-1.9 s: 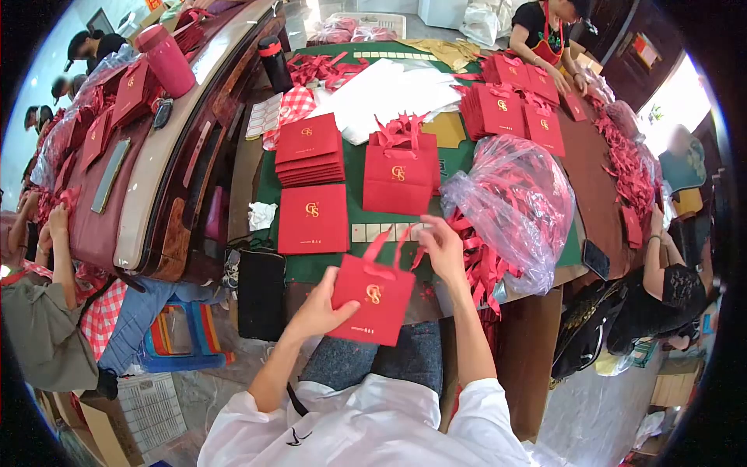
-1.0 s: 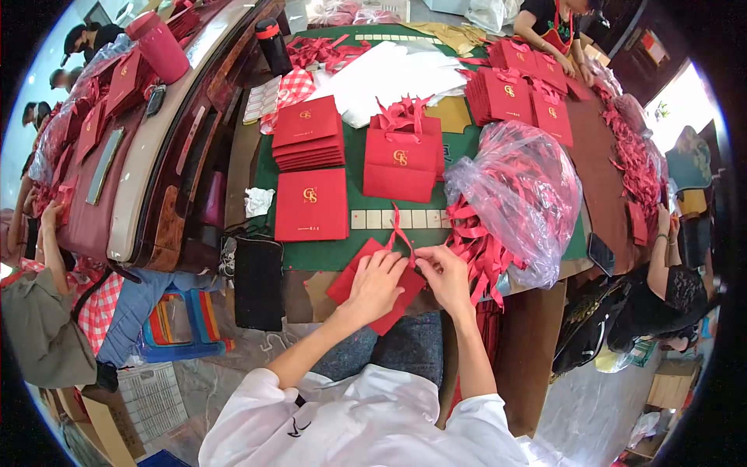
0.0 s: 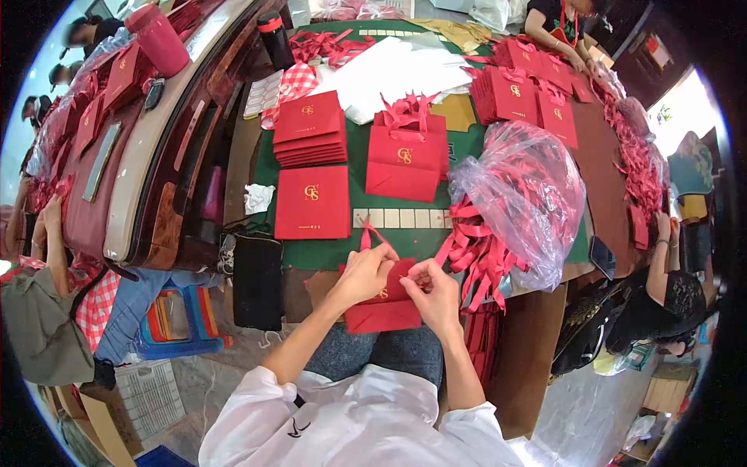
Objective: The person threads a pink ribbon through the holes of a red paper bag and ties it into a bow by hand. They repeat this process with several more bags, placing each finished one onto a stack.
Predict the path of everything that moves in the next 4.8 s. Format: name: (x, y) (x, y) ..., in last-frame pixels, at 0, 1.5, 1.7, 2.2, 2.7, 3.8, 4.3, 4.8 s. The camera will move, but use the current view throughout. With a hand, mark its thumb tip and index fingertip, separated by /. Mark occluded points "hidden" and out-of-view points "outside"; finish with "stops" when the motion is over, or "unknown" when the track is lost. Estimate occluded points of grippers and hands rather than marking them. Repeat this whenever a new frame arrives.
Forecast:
pink ribbon: (439, 259) (441, 264) (424, 274) (418, 287) (415, 274) (408, 275) (403, 280) (419, 261)
left hand: (390, 262)/(390, 258) (396, 275)/(398, 267) (393, 278)/(393, 270) (398, 286)/(403, 283) (399, 283)/(400, 276) (406, 284)/(399, 263) (371, 302)/(372, 286) (375, 277)/(369, 268)
right hand: (405, 279)/(414, 275) (408, 277)/(410, 271) (410, 275)/(415, 267) (411, 278)/(406, 272) (409, 255)/(407, 256) (406, 250)/(407, 252) (426, 244)/(430, 243) (373, 288)/(375, 271)

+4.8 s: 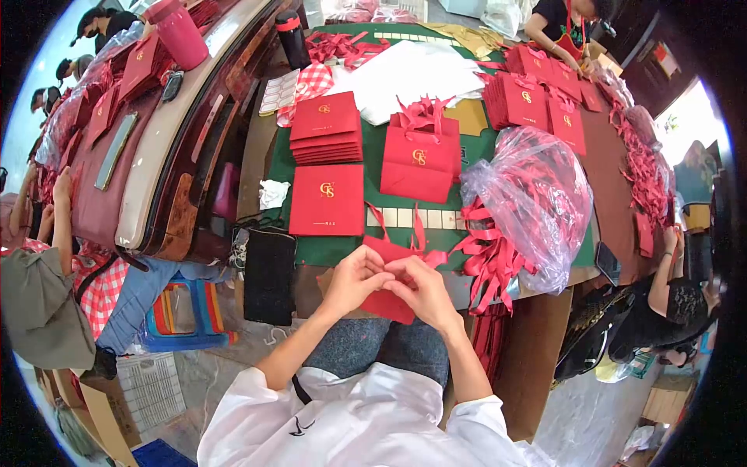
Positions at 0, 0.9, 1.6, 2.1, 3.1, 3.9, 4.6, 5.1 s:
red paper bag with gold logo: (385, 280) (386, 286) (393, 288) (398, 290) (401, 295) stops
pink ribbon: (432, 259) (430, 244) (445, 249) (444, 256) (410, 285) (416, 293) stops
left hand: (388, 274)/(382, 265) (359, 278)/(354, 269) (383, 271)/(374, 248) (386, 270)/(387, 259) (396, 274)/(390, 267) (394, 265)/(391, 256) (404, 257)/(396, 255) (410, 260)/(405, 255)
right hand: (387, 284)/(389, 268) (397, 267)/(401, 263) (402, 269)/(408, 266) (400, 272)/(406, 271) (410, 260)/(411, 257) (420, 240)/(428, 242) (422, 246)/(420, 248) (416, 250)/(415, 247)

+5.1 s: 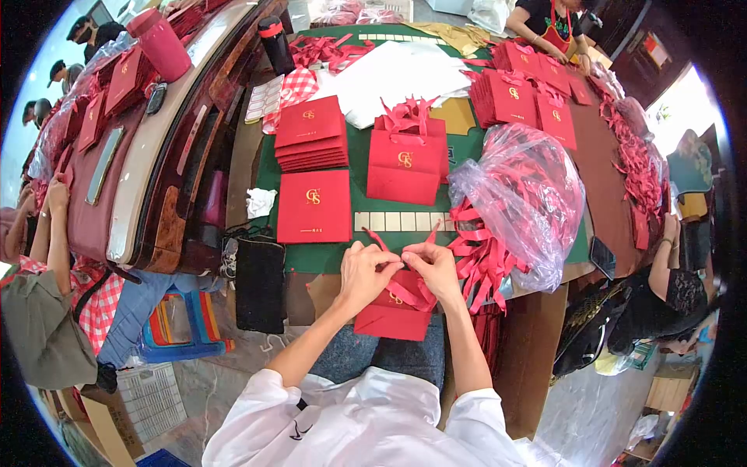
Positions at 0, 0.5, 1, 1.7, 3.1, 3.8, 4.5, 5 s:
red paper bag with gold logo: (394, 304) (397, 288) (396, 311) (400, 162) (404, 175) stops
red paper bag with gold logo: (314, 207) (314, 207) (314, 207) (314, 207) (317, 203) (339, 223) (388, 281) (389, 283)
pink ribbon: (407, 294) (412, 284) (418, 250) (400, 125) (406, 150) stops
pink ribbon: hidden hidden hidden hidden hidden hidden (459, 260) (448, 272)
left hand: (400, 265)/(395, 259) (383, 273)/(368, 242) (388, 325)/(379, 278) (397, 171)/(373, 137) (350, 233)/(300, 187) (339, 263)/(339, 226) (392, 319)/(400, 284) (396, 270)/(394, 243)
right hand: (405, 254)/(405, 251) (426, 246)/(424, 244) (436, 218)/(433, 218) (421, 311)/(434, 297) (454, 283)/(456, 276) (445, 254)/(447, 247) (424, 273)/(427, 267) (406, 279)/(412, 275)

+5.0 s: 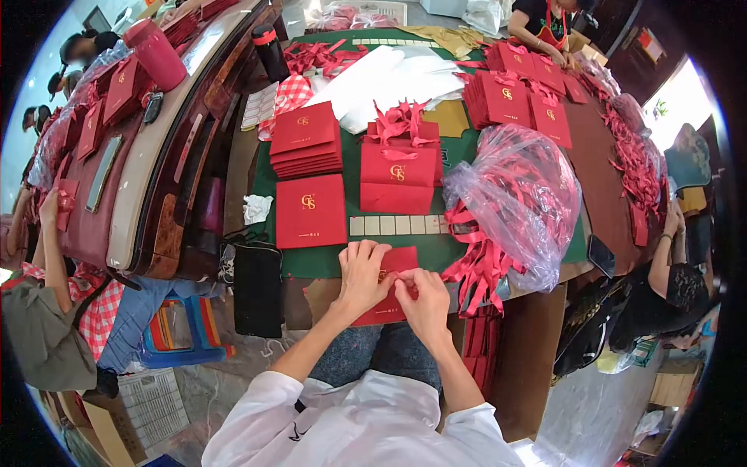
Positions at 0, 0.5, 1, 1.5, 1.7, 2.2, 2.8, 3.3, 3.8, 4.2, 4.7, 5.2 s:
red paper bag with gold logo: (384, 286) (390, 291) (394, 295) (394, 298) (390, 300) (401, 308) (384, 293) stops
pink ribbon: (442, 274) (427, 276) (423, 277) (432, 273) (421, 284) (428, 289) (418, 276) (424, 273) (399, 280) (400, 286) (403, 277) (415, 280)
left hand: (391, 273)/(388, 247) (395, 275)/(393, 259) (398, 278)/(399, 264) (401, 282)/(405, 269) (400, 281)/(407, 274) (412, 293)/(411, 282) (395, 269)/(388, 259) (400, 279)/(394, 265) (377, 277)/(394, 261) (381, 289)/(389, 279) (380, 283)/(386, 274) (362, 273)/(365, 259)
right hand: (401, 282)/(406, 278) (411, 270)/(417, 271) (412, 273)/(417, 274) (427, 263)/(428, 262) (420, 271)/(422, 275) (423, 247)/(423, 252) (448, 293)/(451, 286) (436, 259)/(431, 254) (408, 286)/(407, 287) (406, 296)/(412, 302) (389, 292)/(391, 285) (388, 282)/(392, 277)

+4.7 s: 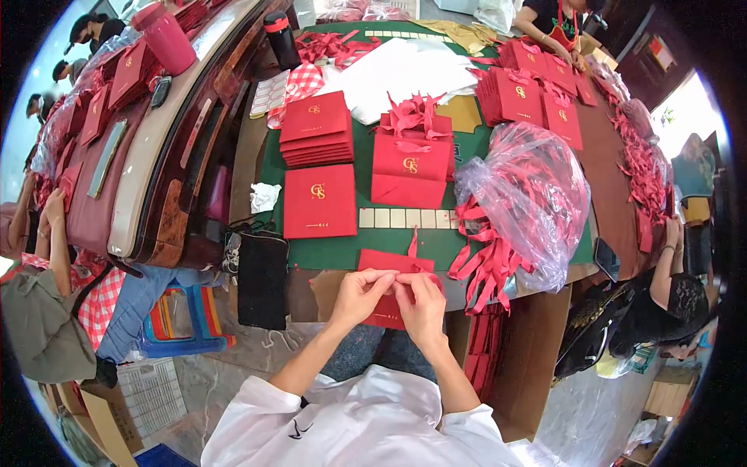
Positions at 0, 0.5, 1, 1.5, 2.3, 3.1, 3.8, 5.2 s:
red paper bag with gold logo: (394, 290) (392, 290) (396, 293) (398, 293) (406, 293) (405, 295) (408, 303) (410, 301)
pink ribbon: (413, 272) (424, 275) (416, 269) (415, 268) (419, 268) (423, 265) (411, 305) (414, 286)
left hand: (389, 276)/(395, 268) (371, 266)/(375, 252) (375, 271)/(379, 264) (376, 273)/(380, 265) (377, 270)/(382, 262) (393, 277)/(392, 267) (403, 282)/(401, 276) (410, 250)/(407, 248)
right hand: (398, 286)/(401, 279) (397, 276)/(401, 271) (388, 280)/(393, 276) (390, 279)/(393, 275) (397, 279)/(399, 278) (407, 278)/(411, 270) (407, 267)/(403, 270) (418, 246)/(415, 244)

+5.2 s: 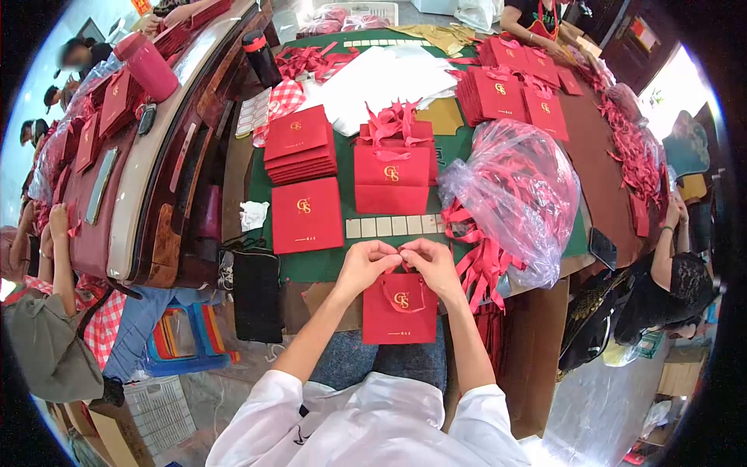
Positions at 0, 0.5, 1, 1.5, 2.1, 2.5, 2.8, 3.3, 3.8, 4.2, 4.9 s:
red paper bag with gold logo: (399, 307) (397, 297) (399, 312) (391, 306) (386, 298) (387, 298) (390, 302) (390, 303) (389, 302) (384, 301) (383, 309)
pink ribbon: (404, 292) (411, 280) (422, 255) (405, 246) (379, 243) (378, 243) (377, 246) stops
pink ribbon: hidden hidden hidden hidden hidden (450, 254) (452, 252) (442, 283) (444, 270) (446, 268) (411, 295)
left hand: (397, 257)/(394, 255) (392, 271)/(384, 250) (392, 322)/(385, 279) (402, 324)/(392, 275) (403, 303)/(407, 284) (393, 280)/(393, 261) (393, 283)/(394, 265) (393, 282)/(391, 265) (394, 279)/(391, 268) (396, 281)/(401, 274) (391, 286)/(392, 277)
right hand: (404, 252)/(401, 251) (422, 246)/(419, 247) (437, 223)/(435, 223) (390, 269)/(409, 248) (448, 252)/(456, 248) (446, 253)/(451, 250) (446, 248)/(451, 246) (401, 293)/(400, 290) (408, 280)/(414, 279) (408, 283)/(415, 282) (412, 268)/(414, 267)

